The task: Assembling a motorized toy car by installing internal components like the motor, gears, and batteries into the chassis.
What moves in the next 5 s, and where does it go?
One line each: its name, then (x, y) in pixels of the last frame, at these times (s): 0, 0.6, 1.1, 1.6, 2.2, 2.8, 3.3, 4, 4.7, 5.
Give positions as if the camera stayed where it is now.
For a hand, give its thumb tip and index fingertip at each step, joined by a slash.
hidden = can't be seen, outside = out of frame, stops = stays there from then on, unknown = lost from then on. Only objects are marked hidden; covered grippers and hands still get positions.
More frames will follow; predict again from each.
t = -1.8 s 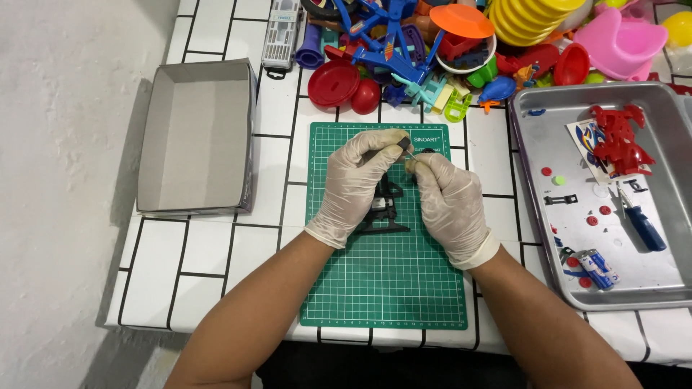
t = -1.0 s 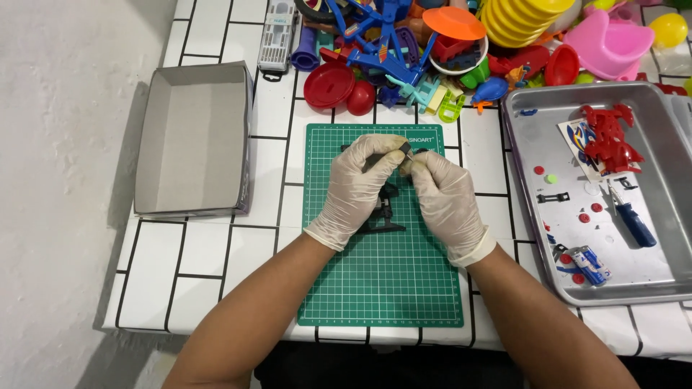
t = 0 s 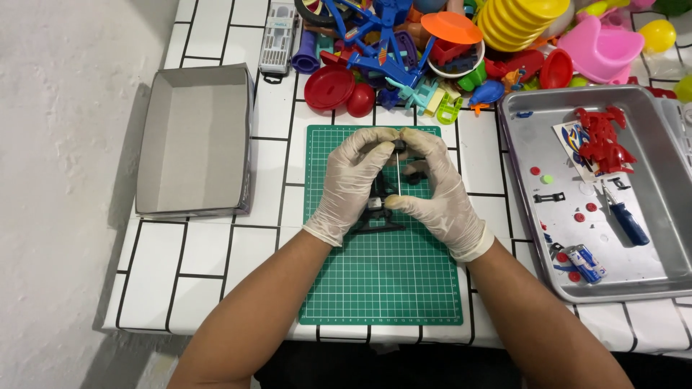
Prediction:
black toy car chassis with motor: (377, 193) (377, 193) (377, 193) (377, 193) (377, 193) (377, 193) (377, 196) (360, 197) (363, 199) (367, 199)
black toy wheel: (399, 145) (398, 154) (433, 144) (452, 145) (449, 146) (436, 150) (423, 155) (388, 213) (420, 171) (429, 166)
thin metal axle: (399, 174) (388, 149) (414, 137) (437, 126) (430, 128) (419, 126) (408, 124) (361, 213) (394, 163) (401, 158)
left hand: (396, 141)/(396, 134) (396, 142)/(397, 135) (396, 151)/(403, 137) (461, 183)/(449, 172) (559, 162)/(555, 168) (570, 157)/(572, 145) (385, 165)/(387, 158) (363, 170)/(359, 169) (338, 183)/(336, 189) (363, 162)/(363, 165)
right hand: (382, 210)/(403, 134) (395, 178)/(410, 131) (425, 153)/(441, 129) (435, 145)/(448, 127) (437, 150)/(446, 133) (443, 138)/(461, 125) (409, 161)/(419, 138) (388, 213)/(374, 217) (410, 171)/(403, 163) (417, 175)/(418, 157)

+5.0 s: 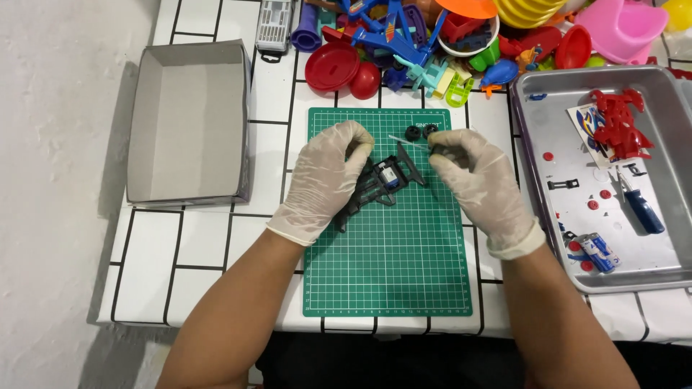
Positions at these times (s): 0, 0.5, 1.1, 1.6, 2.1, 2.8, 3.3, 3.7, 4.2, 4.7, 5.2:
black toy wheel: (439, 150) (443, 210) (438, 210) (428, 207) (420, 197) (417, 191) (417, 189) stops
thin metal axle: (409, 142) (418, 198) (416, 194) (409, 191) (402, 180) (402, 175) stops
left hand: (369, 146)/(368, 149) (386, 153)/(382, 158) (379, 151)/(375, 155) (379, 152)/(376, 157) (378, 152)/(377, 156) (381, 151)/(378, 157) (385, 156)/(380, 160) stops
right hand: (427, 160)/(428, 141) (430, 222)/(437, 204) (427, 221)/(435, 206) (422, 215)/(428, 193) (419, 206)/(418, 189) (412, 200)/(415, 185) (413, 198)/(416, 182) (414, 198)/(416, 183) (415, 196)/(418, 182) (415, 196)/(416, 181) (417, 190)/(417, 173)

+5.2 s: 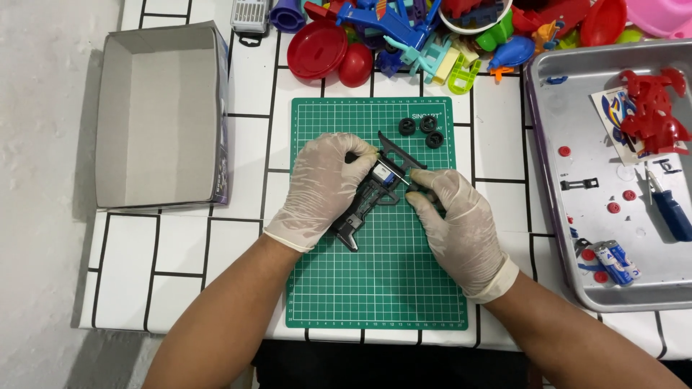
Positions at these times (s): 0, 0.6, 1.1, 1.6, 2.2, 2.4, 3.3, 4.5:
black toy car chassis with motor: (369, 196) (377, 186) (382, 185) (384, 189) stops
black toy wheel: (414, 189) (427, 174) (429, 168) (429, 168) (426, 172) (425, 172) (427, 169) (432, 170)
thin metal axle: (395, 173) (404, 159) (404, 155) (404, 155) (404, 158) (404, 159) (406, 155) (407, 160)
left hand: (376, 156)/(374, 160) (377, 150)/(384, 143) (385, 146)/(386, 138) (375, 134)/(380, 128) (390, 147)/(390, 130) (389, 146)/(389, 128) (388, 144)/(391, 126) (386, 152)/(390, 136)
right hand: (411, 194)/(411, 175) (422, 184)/(425, 161) (425, 178)/(430, 154) (423, 178)/(428, 154) (417, 182)/(425, 159) (417, 182)/(424, 157) (418, 179)/(425, 154) (424, 180)/(428, 156)

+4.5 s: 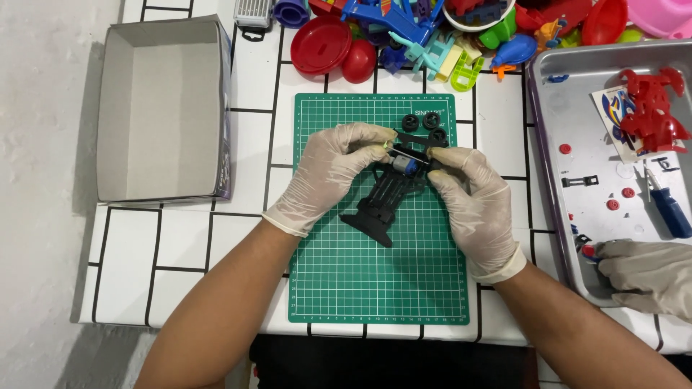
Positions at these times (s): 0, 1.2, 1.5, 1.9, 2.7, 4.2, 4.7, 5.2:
black toy car chassis with motor: (390, 188) (399, 184) (402, 179) (401, 180) (402, 182) (406, 186) stops
black toy wheel: (435, 165) (440, 158) (444, 156) (444, 156) (445, 163) (449, 174) stops
thin metal axle: (410, 156) (423, 150) (424, 149) (423, 151) (425, 154) hidden hidden hidden
small light green gear: (386, 144) (410, 143) (409, 140) (404, 145) (404, 146) (405, 156) stops
left hand: (390, 147)/(394, 131) (401, 166)/(388, 153) (391, 154)/(387, 125) (401, 150)/(403, 132) (413, 152)/(407, 140) (419, 161)/(407, 140) stops
right hand: (427, 176)/(432, 151) (439, 168)/(444, 144) (437, 163)/(444, 140) (435, 163)/(446, 138) (436, 169)/(450, 150) (437, 180)/(451, 161) (443, 179)/(458, 162) (446, 180)/(459, 164)

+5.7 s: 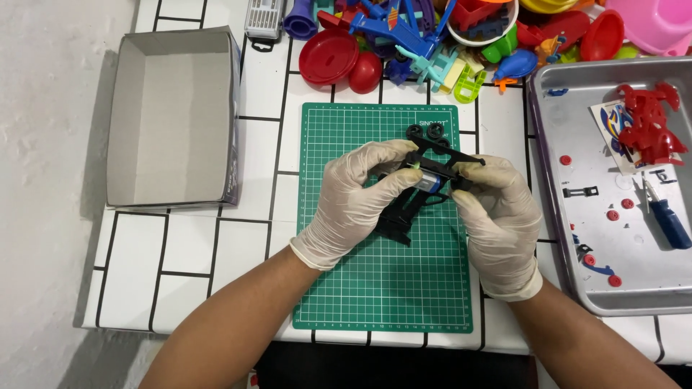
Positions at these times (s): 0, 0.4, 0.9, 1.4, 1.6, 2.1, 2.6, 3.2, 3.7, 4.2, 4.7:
black toy car chassis with motor: (415, 196) (414, 192) (413, 192) (414, 192) (416, 191) (417, 190) (420, 193) (385, 224) (425, 127) (373, 128) (362, 128)
black toy wheel: (462, 184) (465, 182) (461, 184) (465, 176) (466, 171) (463, 170) (464, 172) (429, 232) (424, 187) (354, 178) (344, 176)
thin metal axle: hidden (451, 178) (445, 176) (440, 164) (441, 160) (440, 159) (441, 163) (422, 207) (447, 172) (381, 173) (370, 173)
small light green gear: (415, 165) (413, 165) (413, 163) (413, 162) (417, 157) (416, 157) (418, 162) (410, 191) (463, 157) (398, 168) (385, 169)
left hand: (426, 174)/(415, 153) (427, 174)/(414, 151) (420, 168)/(417, 147) (408, 164)/(416, 139) (415, 172)/(420, 137) (418, 172)/(419, 137) (420, 179)/(421, 143) (396, 206)/(407, 165) (358, 140)/(396, 111) (374, 129)/(394, 119) (369, 131)/(383, 116)
right hand: (455, 188)/(466, 172) (459, 186)/(471, 170) (455, 188)/(468, 170) (459, 184)/(476, 166) (465, 179)/(479, 161) (458, 176)/(473, 157) (458, 178)/(468, 159) (468, 176)/(445, 157) (451, 172)/(466, 154) (405, 204)/(412, 176) (430, 162)/(433, 139)

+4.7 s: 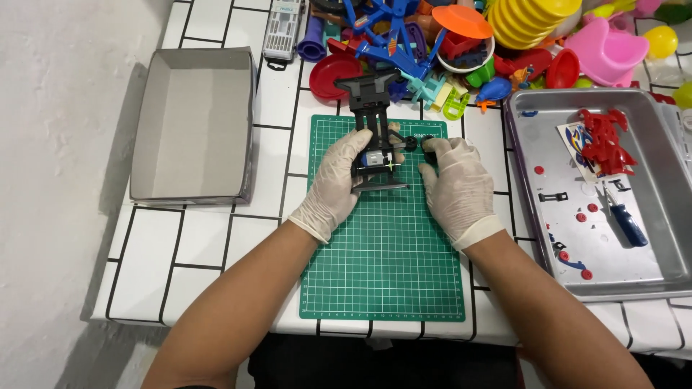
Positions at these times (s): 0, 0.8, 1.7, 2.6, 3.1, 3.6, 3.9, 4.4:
black toy wheel: (430, 158) (409, 167) stops
left hand: (378, 132)/(389, 120) (348, 123)/(378, 128) (360, 129)/(387, 127) (375, 138)/(399, 134) (377, 146)/(401, 133) (383, 140)/(405, 131) (392, 140)/(397, 142) (386, 139)/(386, 147)
right hand: (424, 168)/(427, 148) (403, 177)/(410, 151) (407, 172)/(406, 151) (405, 178)/(406, 159) (404, 181)/(406, 162) (406, 176)/(407, 158) (410, 170)/(409, 151) (430, 163)/(425, 143)

